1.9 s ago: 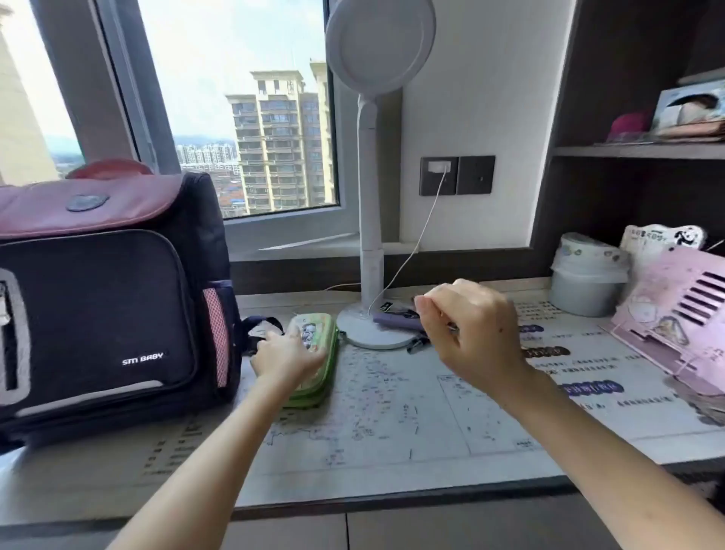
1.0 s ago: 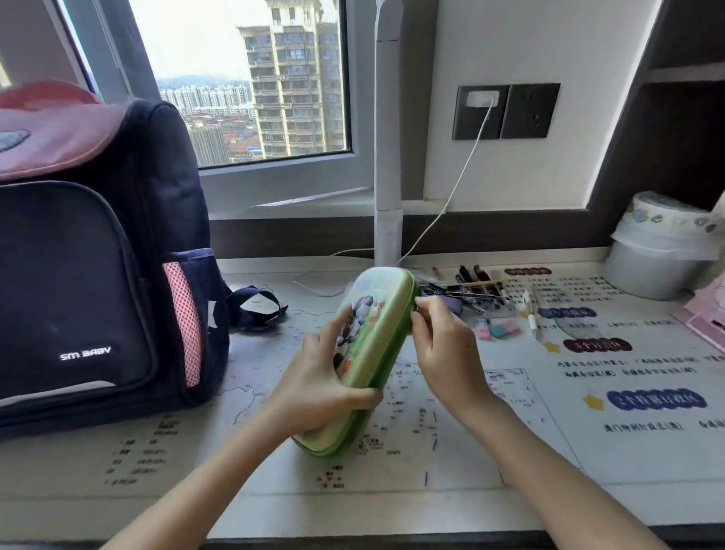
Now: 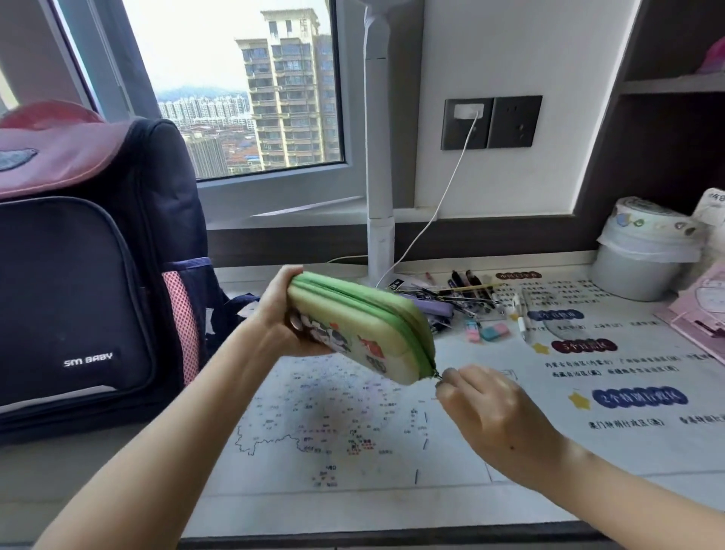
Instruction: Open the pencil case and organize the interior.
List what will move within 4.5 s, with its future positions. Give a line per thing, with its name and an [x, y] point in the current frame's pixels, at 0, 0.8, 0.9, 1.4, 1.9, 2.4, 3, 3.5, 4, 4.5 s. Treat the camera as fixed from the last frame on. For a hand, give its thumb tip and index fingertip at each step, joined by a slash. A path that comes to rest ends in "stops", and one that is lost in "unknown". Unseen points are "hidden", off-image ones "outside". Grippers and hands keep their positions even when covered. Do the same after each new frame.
green pencil case: [360, 327] [401, 382] [400, 393] [395, 402] [381, 393] [386, 386] [385, 385] [378, 389] [385, 393] [386, 389]
clear stencil ruler: hidden hidden hidden hidden hidden [434, 301] [458, 314] [394, 427] [377, 435] [377, 435]
left hand: [318, 264]/[330, 305] [485, 405]/[473, 314] [494, 440]/[489, 340] [389, 403]/[402, 356] [348, 327]/[347, 321] [390, 427]/[390, 397] [376, 430]/[391, 394] [352, 344]/[358, 347] [355, 342]/[358, 342] [360, 343]/[357, 340]
right hand: [448, 375]/[442, 390] [503, 342]/[502, 332] [494, 364]/[500, 343] [464, 390]/[454, 350] [452, 342]/[459, 330] [473, 312]/[468, 323] [528, 343]/[521, 341] [468, 410]/[452, 398] [474, 316]/[476, 311] [409, 293]/[426, 313]

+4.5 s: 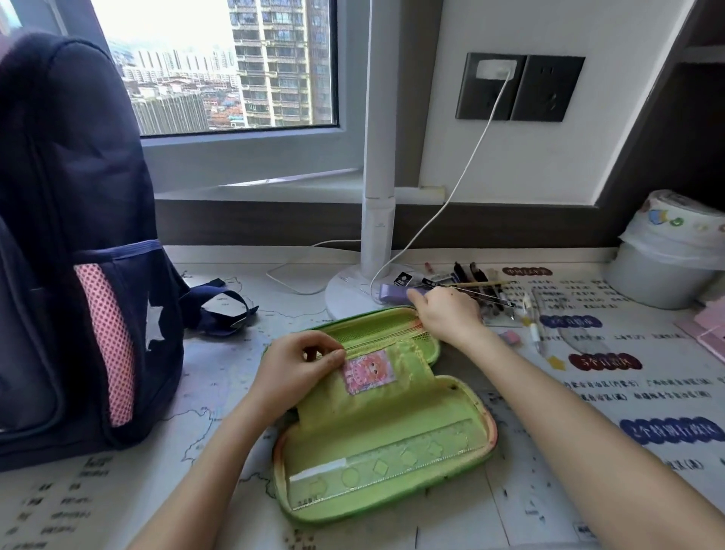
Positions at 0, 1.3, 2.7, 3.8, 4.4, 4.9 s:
green pencil case: [379, 414] [363, 425] [350, 430] [348, 413] stops
second clear stencil ruler: hidden [385, 466] [344, 490] [365, 525] stops
clear set square: hidden hidden hidden hidden [554, 486] outside
clear protractor: [582, 336] [582, 336] [582, 336] [605, 359] [660, 496] [680, 525]
left hand: [349, 354]/[346, 353] [339, 365]/[341, 364] [338, 363]/[340, 364] [532, 322]/[551, 312] outside/[587, 439] outside
right hand: [409, 290]/[428, 315] [450, 427]/[455, 436] [423, 439]/[420, 441] [571, 353]/[559, 330] outside/[622, 454] [699, 525]/[673, 509]

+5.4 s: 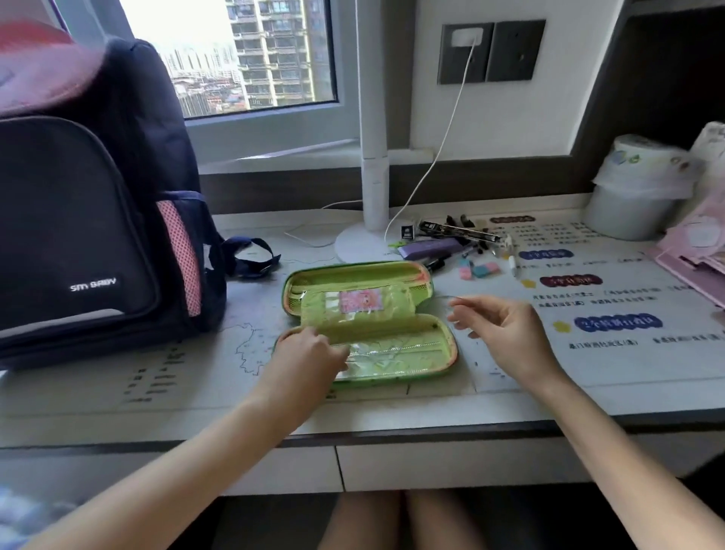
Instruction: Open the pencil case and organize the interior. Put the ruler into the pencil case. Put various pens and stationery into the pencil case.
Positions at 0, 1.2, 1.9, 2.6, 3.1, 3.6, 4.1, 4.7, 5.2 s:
green pencil case: [365, 324] [362, 329] [362, 326] [408, 333] [404, 328] [409, 332] [410, 335] [406, 326] [411, 331]
clear set square: [374, 357] [389, 361] hidden hidden hidden hidden hidden hidden hidden
long white refill packet: [455, 231] [455, 231] [455, 231] [455, 231] [455, 231] [454, 231] [479, 206] [387, 298] [389, 300]
left hand: [316, 395]/[321, 381] [329, 296]/[313, 278] [287, 301]/[298, 292] [326, 275]/[322, 267] [329, 282]/[340, 270] [353, 286]/[348, 293] [355, 294]/[349, 292] [355, 278]/[352, 277] [354, 283]/[349, 282]
right hand: [454, 308]/[447, 301] [407, 293]/[420, 273] [440, 322]/[418, 297] [335, 288]/[358, 290] [400, 282]/[400, 289] [475, 241]/[478, 235] [495, 224]/[492, 221] [387, 280]/[374, 285] [449, 228]/[456, 228]

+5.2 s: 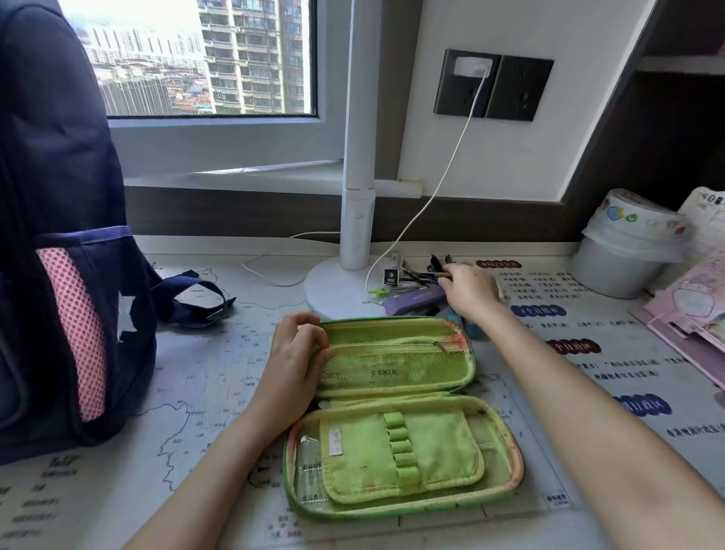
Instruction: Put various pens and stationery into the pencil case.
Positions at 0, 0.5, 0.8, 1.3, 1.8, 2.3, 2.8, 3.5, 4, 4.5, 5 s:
green pencil case: [399, 414] [401, 416] [400, 415] [400, 410] [402, 410] [401, 414] [400, 413] [400, 412] [401, 413] [397, 416] [396, 436]
thin black pen refills: hidden [417, 275] [444, 252] [396, 304] [378, 341] [429, 362] stops
clear refill packet with black label: [392, 277] [392, 277] [392, 277] [392, 277] [392, 277] [398, 274] [423, 259] [389, 348] [397, 353] [390, 365] hidden
left hand: [330, 347]/[323, 346] [328, 350]/[324, 347] [333, 347]/[325, 348] [331, 342]/[323, 343] [330, 341]/[325, 341] [329, 342]/[321, 344] [329, 343]/[322, 344] [328, 340]/[323, 342] [330, 341]/[323, 343] [331, 348]/[321, 352] [340, 361]/[333, 364]
right hand: [440, 277]/[446, 275] [424, 278]/[425, 272] [446, 264]/[449, 254] [389, 313]/[378, 301] [373, 326]/[359, 328] [405, 274]/[412, 258] [435, 251]/[434, 256] [400, 328]/[390, 334] [397, 332]/[408, 336] [388, 348]/[420, 368] [465, 301]/[453, 287]

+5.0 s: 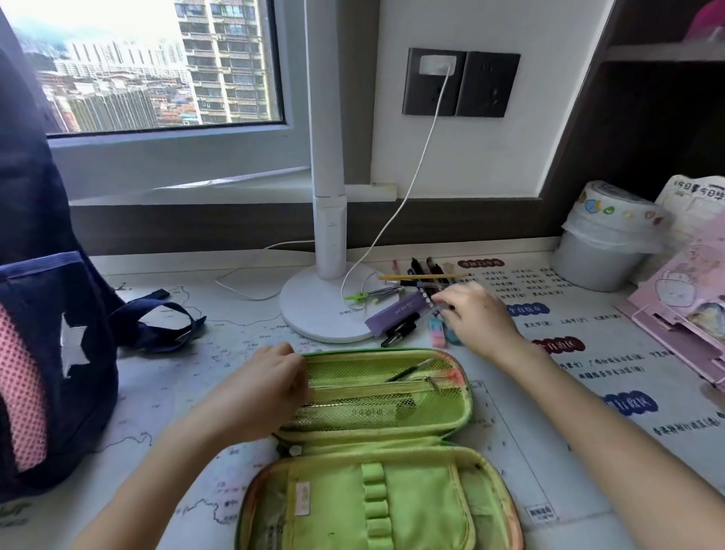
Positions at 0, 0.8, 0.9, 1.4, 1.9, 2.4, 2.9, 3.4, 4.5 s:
green pencil case: [376, 454] [371, 441] [371, 441] [378, 457] [380, 456] [379, 460] [370, 440] stops
green-tipped clear pen: [372, 295] [371, 292] [378, 283] [360, 350] [382, 401] [359, 410] hidden hidden hidden
yellow pencil: [421, 277] [421, 277] [421, 277] [421, 277] [421, 277] [421, 277] [421, 277] [412, 274] [367, 451]
clear pen with black grip: hidden hidden hidden hidden hidden hidden hidden [420, 266] [381, 441]
left hand: [312, 379]/[304, 382] [348, 279]/[352, 276] [338, 286]/[342, 284] [338, 390]/[334, 400] [339, 381]/[334, 389] [338, 389]/[331, 394] [344, 313]/[349, 319] [361, 286]/[367, 292] [314, 446]/[305, 475]
right hand: [443, 306]/[431, 292] [380, 292]/[378, 287] [392, 279]/[389, 279] [360, 362]/[361, 345] [403, 378]/[409, 374] [375, 383]/[369, 405] [452, 278]/[447, 267] [432, 267]/[434, 265] [430, 425]/[428, 415]

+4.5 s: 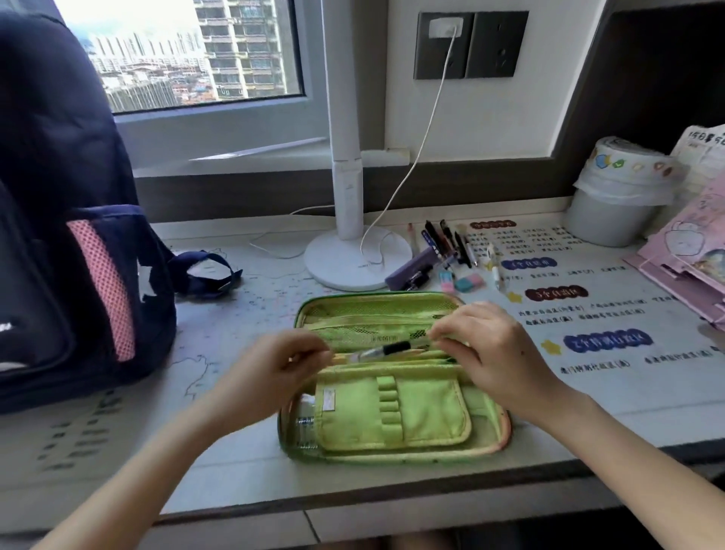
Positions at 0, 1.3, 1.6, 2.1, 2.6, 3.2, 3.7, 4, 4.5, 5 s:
yellow pencil: [379, 354] [384, 380] stops
clear pen with black grip: [391, 348] [387, 360] [369, 387] [313, 395] [329, 396] [379, 394] [372, 393] stops
clear pen with black cap: hidden hidden hidden hidden hidden hidden hidden [431, 272] [429, 263] [388, 357]
left hand: [337, 354]/[330, 374] [336, 353]/[336, 347] [343, 383]/[351, 387] [294, 399]/[300, 396] [317, 388]/[321, 394] [356, 401]/[360, 394] [369, 368]/[364, 362] [350, 279]/[351, 283] [350, 274]/[353, 279] [385, 359]/[385, 354]
right hand: [433, 339]/[432, 335] [436, 364]/[436, 359] [390, 390]/[394, 378] [440, 372]/[438, 374] [443, 372]/[441, 378] [444, 373]/[443, 383] [467, 282]/[462, 278] [445, 260]/[434, 250] [453, 245]/[453, 252] [410, 366]/[409, 372]

